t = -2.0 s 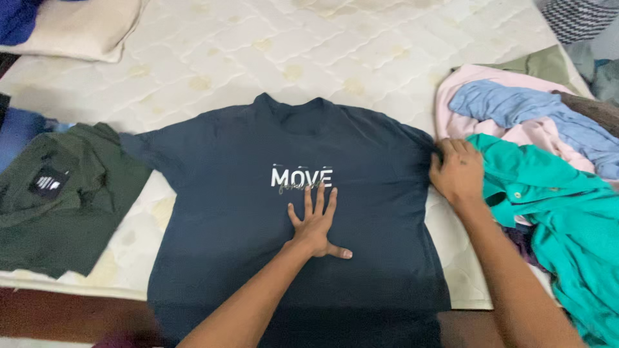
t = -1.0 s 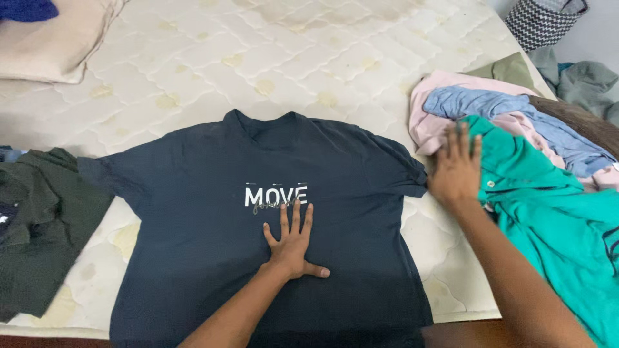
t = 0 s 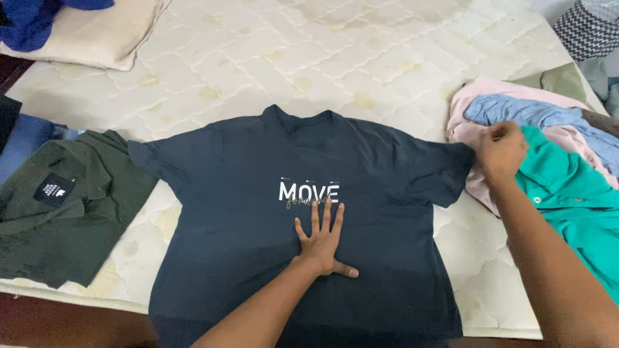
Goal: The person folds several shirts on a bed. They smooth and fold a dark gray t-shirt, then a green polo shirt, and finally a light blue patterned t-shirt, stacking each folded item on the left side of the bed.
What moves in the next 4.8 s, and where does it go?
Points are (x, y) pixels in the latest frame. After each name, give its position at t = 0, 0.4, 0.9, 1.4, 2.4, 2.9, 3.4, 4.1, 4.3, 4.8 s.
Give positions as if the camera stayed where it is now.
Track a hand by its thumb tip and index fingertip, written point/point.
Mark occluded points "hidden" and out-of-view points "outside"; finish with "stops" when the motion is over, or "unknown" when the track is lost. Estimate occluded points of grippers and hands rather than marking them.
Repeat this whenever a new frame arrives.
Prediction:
dark gray MOVE t-shirt: (306, 229) (302, 235) (301, 247) (295, 245) (325, 256) (314, 248) (315, 239) (311, 244) (311, 244) (309, 239)
left hand: (357, 282)/(340, 205) (356, 281)/(340, 205) (359, 277)/(333, 221) (308, 299)/(297, 258) (179, 324)/(168, 318) (170, 333)/(163, 306) (172, 334)/(165, 307) (173, 299)/(153, 293) (232, 276)/(224, 265) (327, 298)/(352, 276)
right hand: (487, 133)/(491, 135) (440, 200)/(448, 208) (449, 252)/(444, 256) (448, 275)/(446, 279) (447, 325)/(466, 272) (455, 333)/(474, 299) (421, 344)/(419, 330) (476, 313)/(483, 318) (452, 272)/(458, 268) (423, 222)/(435, 234)

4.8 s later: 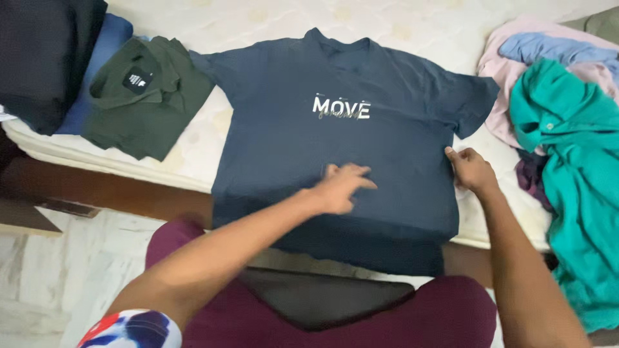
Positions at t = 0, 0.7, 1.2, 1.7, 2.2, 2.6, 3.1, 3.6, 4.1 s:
dark gray MOVE t-shirt: (339, 153) (344, 140) (346, 139) (336, 139) (311, 148) (310, 152) (312, 164) (315, 165) (305, 163)
left hand: (351, 202)/(374, 187) (478, 206)/(479, 181) (465, 203)/(462, 187) (445, 198)/(440, 158) (345, 245)/(350, 229) (356, 249)/(351, 236) (352, 254)/(349, 239) (340, 269)/(331, 249) (354, 212)/(350, 203)
right hand: (446, 149)/(456, 163) (466, 104)/(500, 83) (493, 88)/(493, 76) (493, 69)/(497, 51) (362, 77)/(381, 43) (394, 211)/(405, 211) (377, 248)/(388, 241) (384, 267)/(400, 260) (382, 147)/(388, 143)

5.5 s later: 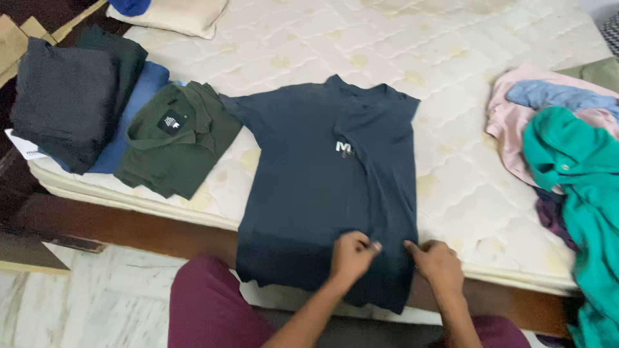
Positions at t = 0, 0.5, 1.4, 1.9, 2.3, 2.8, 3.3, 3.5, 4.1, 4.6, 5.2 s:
dark gray MOVE t-shirt: (331, 191) (327, 196) (330, 202) (329, 187) (330, 181) (329, 174) (327, 171) (328, 176) stops
left hand: (377, 246)/(367, 245) (365, 271)/(347, 249) (349, 254)/(340, 253) (335, 178)/(333, 169) (332, 174)/(332, 170) (358, 137)/(354, 145) (377, 129)/(377, 125) (383, 150)/(384, 135) (371, 161)/(370, 156) (366, 166)/(371, 162) (369, 165)/(365, 160)
right hand: (406, 244)/(424, 251) (385, 290)/(391, 276) (414, 289)/(421, 288) (354, 150)/(352, 143) (336, 130)/(339, 132) (347, 118)/(326, 104) (395, 95)/(382, 94) (405, 111)/(404, 111) (406, 96)/(415, 96) (383, 91)/(387, 89) (399, 141)/(412, 126)

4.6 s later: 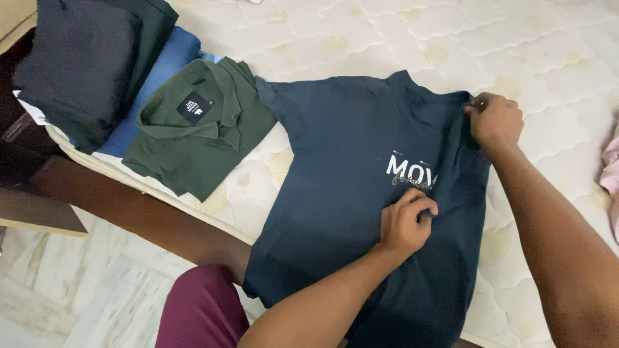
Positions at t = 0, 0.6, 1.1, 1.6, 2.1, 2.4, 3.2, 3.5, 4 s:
dark gray MOVE t-shirt: (372, 205) (370, 215) (373, 229) (368, 246) (377, 250) (366, 234) (369, 259) (365, 249) (357, 237)
left hand: (424, 215)/(431, 212) (428, 214)/(424, 208) (428, 243)/(418, 215) (410, 320)/(393, 287) outside/(374, 320) (371, 346)/(359, 324) (257, 253)/(225, 238) (268, 250)/(246, 224) (276, 243)/(267, 234)
right hand: (465, 111)/(471, 109) (478, 191)/(502, 174) (462, 255)/(499, 241) (444, 316)/(490, 288) outside/(453, 339) outside outside (325, 241)/(332, 219) (269, 143)/(280, 126)

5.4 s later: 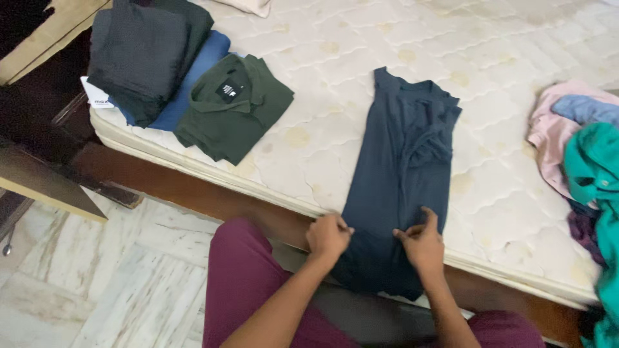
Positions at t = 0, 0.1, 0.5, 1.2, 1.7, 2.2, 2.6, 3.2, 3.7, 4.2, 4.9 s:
dark gray MOVE t-shirt: (401, 184) (402, 188) (406, 186) (410, 193) (402, 186) (402, 179) (410, 175) (414, 174) (414, 167) (412, 159) (412, 151)
left hand: (353, 232)/(345, 231) (349, 240)/(336, 238) (353, 254)/(340, 237) (357, 223)/(345, 221) (367, 194)/(380, 147) (375, 189)/(384, 141) (450, 164)/(441, 134) (449, 161)/(458, 150) (451, 152)/(456, 139) (387, 143)/(376, 138) (379, 145)/(372, 144)
right hand: (395, 232)/(424, 212) (393, 236)/(426, 227) (406, 262)/(425, 259) (442, 244)/(448, 248) (429, 146)/(410, 121) (453, 148)/(441, 136) (468, 151)/(457, 131) (450, 110)/(462, 104) (479, 105)/(494, 94) (431, 78)/(429, 72) (396, 71)/(406, 65)

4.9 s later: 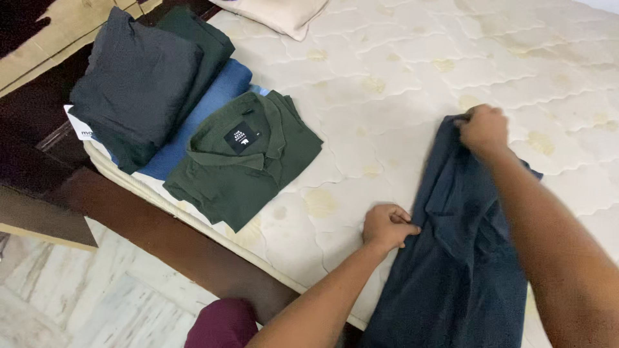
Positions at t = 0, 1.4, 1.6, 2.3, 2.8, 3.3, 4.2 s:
dark gray MOVE t-shirt: (462, 242) (445, 298) (449, 297) (454, 294) (452, 301) (447, 316) (445, 297)
left hand: (418, 230)/(409, 223) (405, 268)/(398, 245) (405, 270)/(399, 247) (411, 265)/(401, 242) (397, 282)/(385, 261) (386, 281)/(382, 285) (404, 238)/(396, 237)
right hand: (453, 125)/(466, 119) (422, 260)/(437, 233) (414, 235)/(429, 202) (417, 269)/(427, 237) (441, 327)/(474, 317) (474, 331)/(468, 346) (463, 280)/(471, 279)

